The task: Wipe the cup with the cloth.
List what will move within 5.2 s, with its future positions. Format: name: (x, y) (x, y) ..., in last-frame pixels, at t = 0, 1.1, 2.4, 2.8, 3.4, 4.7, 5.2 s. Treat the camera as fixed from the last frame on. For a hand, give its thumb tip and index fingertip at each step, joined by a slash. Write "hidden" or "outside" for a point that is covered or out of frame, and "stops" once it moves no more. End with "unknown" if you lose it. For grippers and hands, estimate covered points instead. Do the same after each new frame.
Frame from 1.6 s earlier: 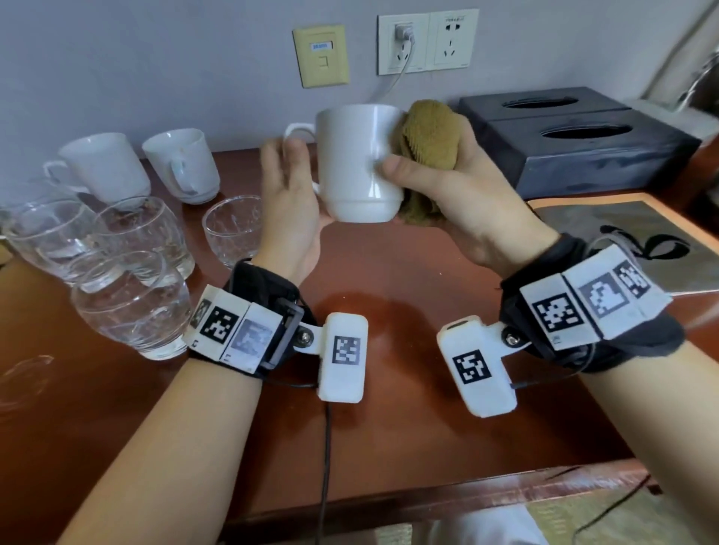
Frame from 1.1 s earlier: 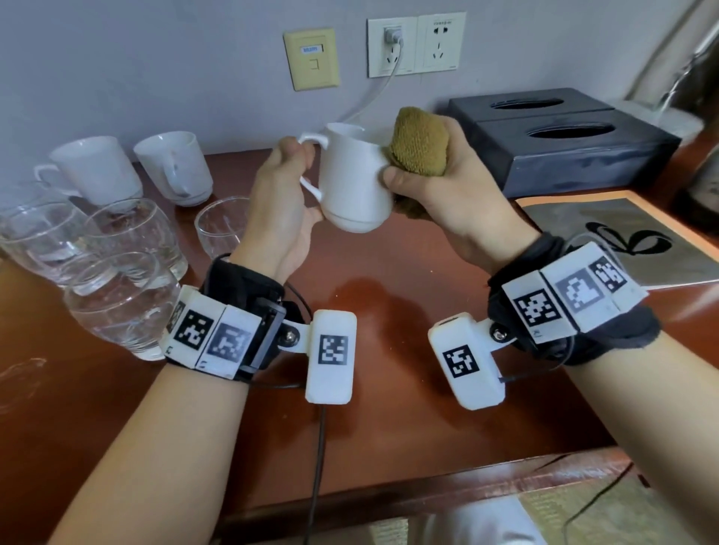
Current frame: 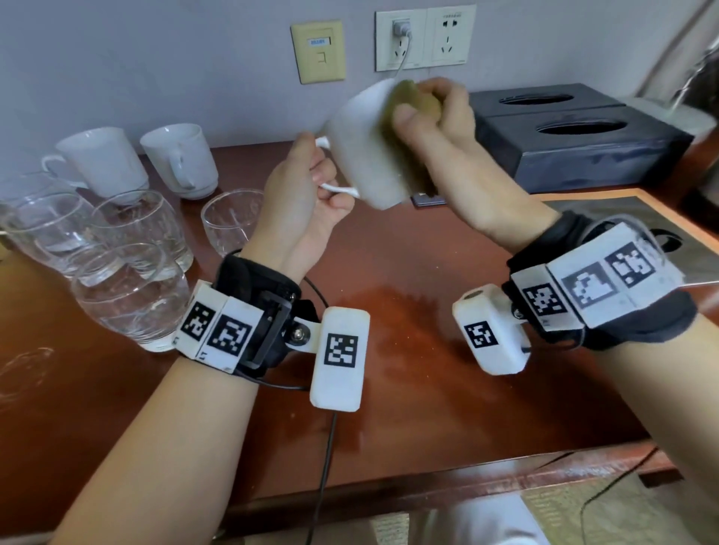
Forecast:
white ceramic mug: (371, 144) (354, 140) (329, 152) (375, 158) (359, 170) (414, 158) (408, 183)
olive green cloth: (411, 126) (398, 126) (358, 133) (426, 116) (406, 111) (482, 114) (473, 162)
left hand: (312, 137)/(313, 162) (318, 158)/(306, 177) (310, 155)/(315, 175) (320, 160)/(302, 190) (333, 142)/(321, 157) (362, 184)/(359, 187) (342, 180)/(358, 162)
right hand: (397, 113)/(405, 93) (393, 133)/(402, 109) (361, 168)/(347, 109) (417, 88)/(400, 87) (379, 100)/(373, 80) (464, 112)/(451, 81) (457, 122)/(445, 120)

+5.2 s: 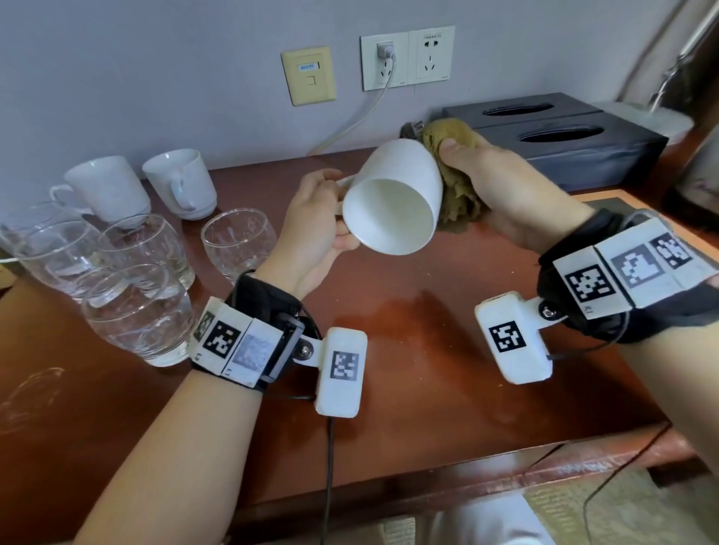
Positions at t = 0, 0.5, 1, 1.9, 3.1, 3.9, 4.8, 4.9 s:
white ceramic mug: (394, 197) (387, 193) (372, 190) (339, 164) (343, 176) (371, 175) (383, 164) (395, 161)
olive green cloth: (454, 174) (391, 128) (379, 145) (371, 177) (376, 185) (428, 171) (435, 188) (439, 207)
left hand: (332, 196)/(346, 179) (330, 178)/(336, 159) (327, 170)/(331, 156) (316, 161)/(313, 150) (316, 166)/(318, 159) (319, 162)/(321, 156) (330, 162)/(325, 162) (332, 164)/(329, 164)
right hand: (436, 139)/(426, 136) (385, 122)/(369, 120) (373, 142)/(357, 120) (367, 193)/(333, 164) (376, 203)/(336, 188) (403, 123)/(399, 154) (419, 128)/(391, 144) (424, 139)/(394, 158)

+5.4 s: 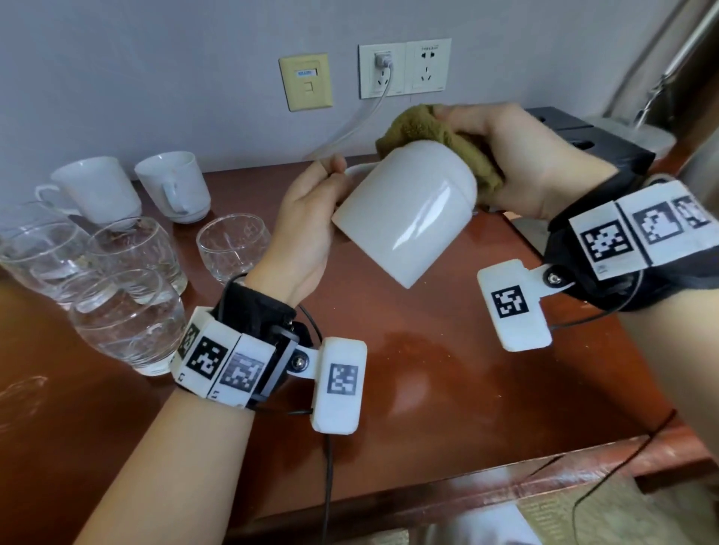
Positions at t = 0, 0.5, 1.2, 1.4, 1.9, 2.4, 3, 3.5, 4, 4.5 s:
white ceramic mug: (408, 211) (394, 214) (401, 193) (390, 177) (414, 154) (376, 174) (377, 171) (370, 154) (400, 148) (340, 164)
olive green cloth: (444, 140) (451, 196) (459, 201) (451, 184) (443, 209) (427, 192) (424, 149) (431, 159) (413, 213) (439, 193)
left hand: (344, 179)/(352, 173) (328, 192)/(338, 184) (344, 200)/(342, 196) (344, 196)/(334, 195) (343, 166)/(359, 161) (336, 152)/(353, 179) (332, 163)/(346, 163) (312, 157)/(329, 162) (342, 159)/(362, 162) (306, 150)/(312, 148)
right hand: (426, 118)/(402, 136) (415, 141)/(410, 175) (428, 133)/(404, 151) (443, 129)/(405, 143) (427, 144)/(395, 161) (442, 140)/(397, 157) (419, 121)/(420, 85) (414, 115)/(411, 137) (410, 176)/(371, 184) (451, 164)/(421, 174)

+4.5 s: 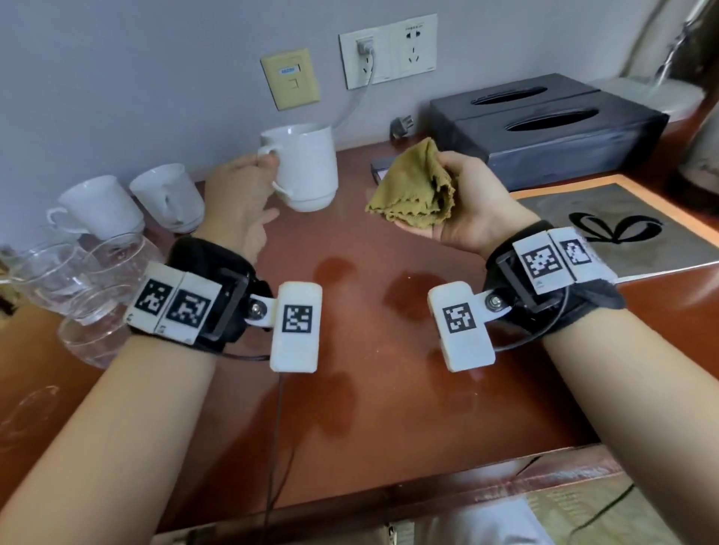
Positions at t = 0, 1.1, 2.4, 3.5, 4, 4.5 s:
white ceramic mug: (302, 166) (333, 153) (338, 159) stops
olive green cloth: (413, 185) (381, 176) (237, 176) (244, 146) outside outside
white ceramic mug: (169, 198) (169, 198) (169, 198) (150, 131) outside outside
left hand: (275, 154)/(281, 151) (343, 163)/(337, 161) (102, 139)/(100, 141) (134, 153)/(151, 99) outside outside
right hand: (423, 153)/(392, 167) (366, 171)/(346, 151) (208, 165)/(211, 149) (224, 132)/(225, 126) outside outside

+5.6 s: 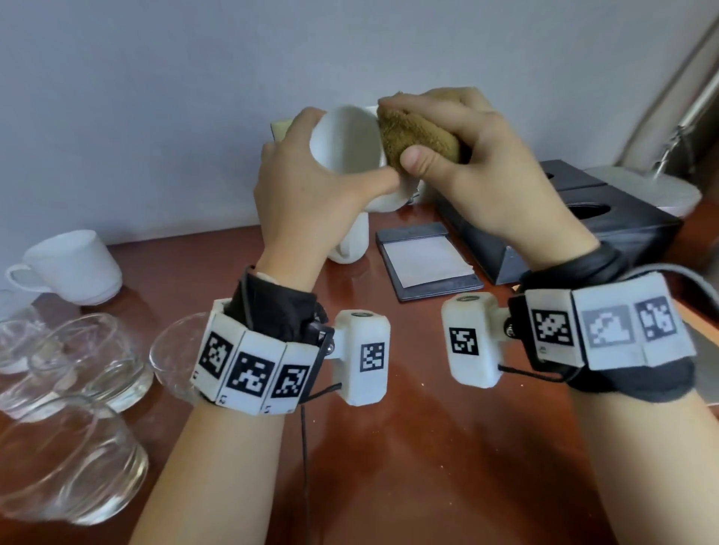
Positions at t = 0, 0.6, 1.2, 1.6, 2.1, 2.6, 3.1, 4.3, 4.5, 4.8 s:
olive green cloth: (416, 137) (451, 144) (448, 157) (423, 148) (460, 136) (481, 134) (475, 124) (445, 132) (482, 96) (443, 112)
white ceramic mug: (365, 155) (387, 153) (389, 160) (371, 153) (404, 165) (406, 146) (398, 139) (369, 128) (398, 132) (375, 123)
left hand: (399, 166)/(347, 125) (410, 173)/(371, 103) (413, 203)/(385, 102) (409, 196)/(372, 100) (415, 219)/(397, 93) (399, 210)/(352, 99) (383, 150)/(358, 69) (360, 139)/(349, 98) (393, 167)/(363, 69) (395, 177)/(360, 68)
right hand: (402, 154)/(384, 95) (452, 111)/(419, 92) (435, 159)/(410, 102) (402, 180)/(393, 126) (465, 102)/(434, 115) (457, 114)/(447, 97) (452, 117)/(444, 91) (436, 140)/(441, 62) (480, 70)/(461, 45) (433, 115)/(417, 63)

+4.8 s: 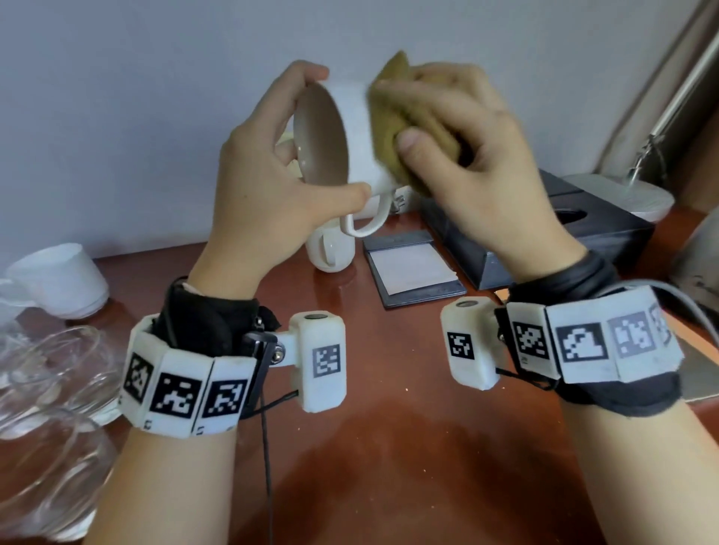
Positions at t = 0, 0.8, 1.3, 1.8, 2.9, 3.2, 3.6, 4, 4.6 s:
olive green cloth: (410, 126) (442, 135) (432, 147) (448, 140) (415, 122) (438, 123) (468, 147) (416, 143) (453, 148)
white ceramic mug: (348, 137) (363, 148) (364, 131) (382, 108) (356, 121) (370, 129) (388, 144) (360, 149) (389, 159)
left hand: (368, 187)/(332, 86) (377, 208)/(354, 94) (379, 196)/(335, 78) (393, 161)/(324, 36) (389, 182)/(324, 79) (396, 194)/(344, 92) (400, 208)/(352, 106) (398, 206)/(348, 98) (373, 217)/(378, 122)
right hand: (401, 129)/(384, 81) (431, 107)/(421, 108) (414, 109)/(420, 103) (409, 106)/(438, 85) (407, 94)/(406, 64) (428, 96)/(424, 68) (461, 86)/(448, 95) (409, 109)/(416, 76) (436, 99)/(433, 106)

